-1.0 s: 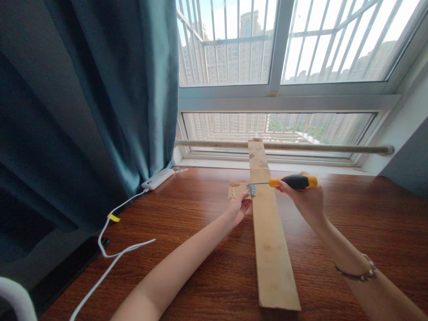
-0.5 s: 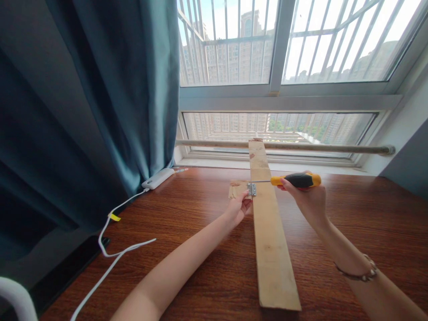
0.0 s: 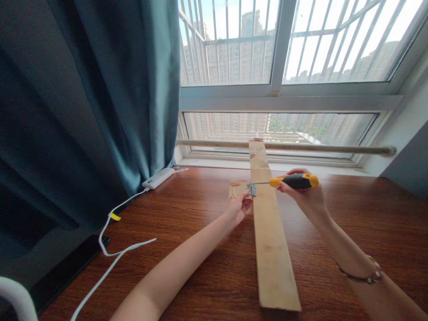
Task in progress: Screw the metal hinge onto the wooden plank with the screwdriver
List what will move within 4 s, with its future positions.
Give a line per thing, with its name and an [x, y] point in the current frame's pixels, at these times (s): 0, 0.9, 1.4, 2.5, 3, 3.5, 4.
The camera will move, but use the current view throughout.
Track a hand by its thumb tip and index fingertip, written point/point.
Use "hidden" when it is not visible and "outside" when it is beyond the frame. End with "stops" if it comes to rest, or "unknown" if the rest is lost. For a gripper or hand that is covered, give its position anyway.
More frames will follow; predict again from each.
right hand: [280, 183]/[288, 174] [283, 182]/[284, 177] [283, 181]/[283, 180] [279, 182]/[285, 180] [274, 186]/[278, 181] [277, 185]/[280, 180] [277, 186]/[282, 184]

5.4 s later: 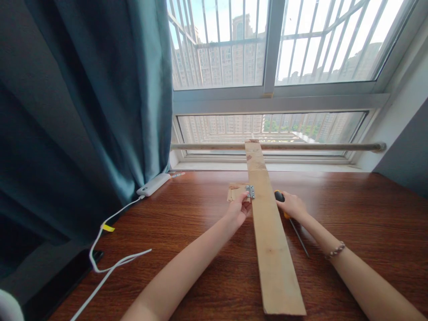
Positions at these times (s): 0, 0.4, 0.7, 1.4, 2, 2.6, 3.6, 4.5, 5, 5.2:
right hand: [274, 199]/[280, 197] [274, 203]/[281, 199] [279, 204]/[287, 200] [248, 195]/[249, 197] [263, 179]/[263, 181] [248, 187]/[247, 186] stops

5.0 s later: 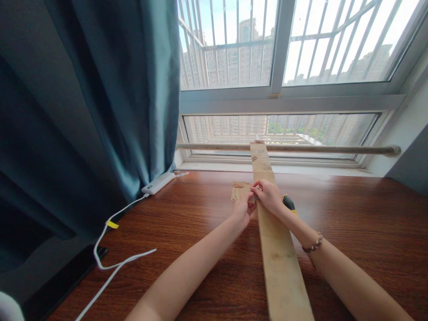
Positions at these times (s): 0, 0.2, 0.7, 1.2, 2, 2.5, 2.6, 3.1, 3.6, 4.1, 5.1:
right hand: [253, 187]/[254, 189] [254, 187]/[254, 188] [277, 175]/[282, 184] [288, 219]/[300, 223] [281, 168]/[282, 174] [279, 171]/[283, 177] [278, 172]/[284, 174] [277, 180]/[275, 176] [279, 180]/[277, 175] [276, 176]/[277, 172] [271, 181]/[273, 176]

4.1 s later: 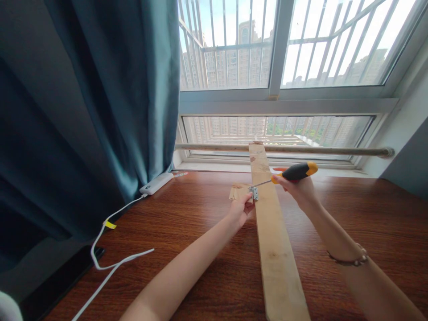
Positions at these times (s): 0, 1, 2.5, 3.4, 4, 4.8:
yellow and black screwdriver: [286, 176] [283, 179] [286, 177] [289, 175] [294, 202] [287, 213]
right hand: [274, 177]/[275, 173] [269, 181]/[270, 176] [274, 178]/[279, 179] [277, 176]/[280, 181] [284, 194]/[295, 200] [278, 204]/[287, 208]

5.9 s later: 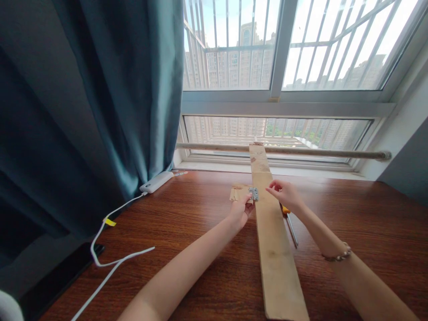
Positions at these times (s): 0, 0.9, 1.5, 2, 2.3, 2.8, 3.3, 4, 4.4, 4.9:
left hand: [253, 195]/[251, 191] [253, 194]/[252, 189] [252, 195]/[252, 191] [253, 195]/[253, 191] [252, 194]/[252, 191] [252, 194]/[253, 192] [253, 194]/[252, 192] [252, 195]/[249, 194] [252, 195]/[250, 193] [245, 199]/[245, 198]
right hand: [267, 188]/[270, 192] [251, 187]/[253, 188] [252, 190]/[253, 190] [252, 189]/[251, 188] [251, 188]/[251, 188] [251, 188]/[252, 187] [253, 187]/[253, 186] [271, 174]/[272, 182] [272, 178]/[276, 183] [282, 203]/[288, 211]

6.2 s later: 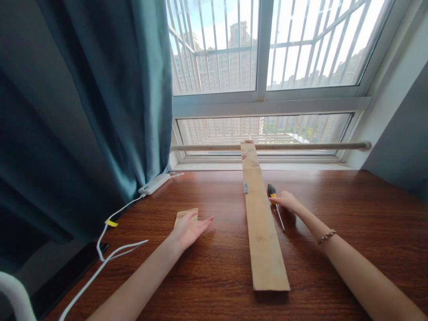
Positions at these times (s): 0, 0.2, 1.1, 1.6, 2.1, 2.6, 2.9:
yellow and black screwdriver: [275, 202] [280, 196] [277, 163] [275, 164] stops
left hand: [199, 214]/[205, 213] [196, 211]/[195, 207] [247, 185]/[249, 185] [245, 187]/[247, 187] stops
right hand: [271, 198]/[281, 199] [276, 188]/[281, 194] [270, 161]/[277, 166] [268, 163]/[273, 169] [265, 166]/[268, 168] stops

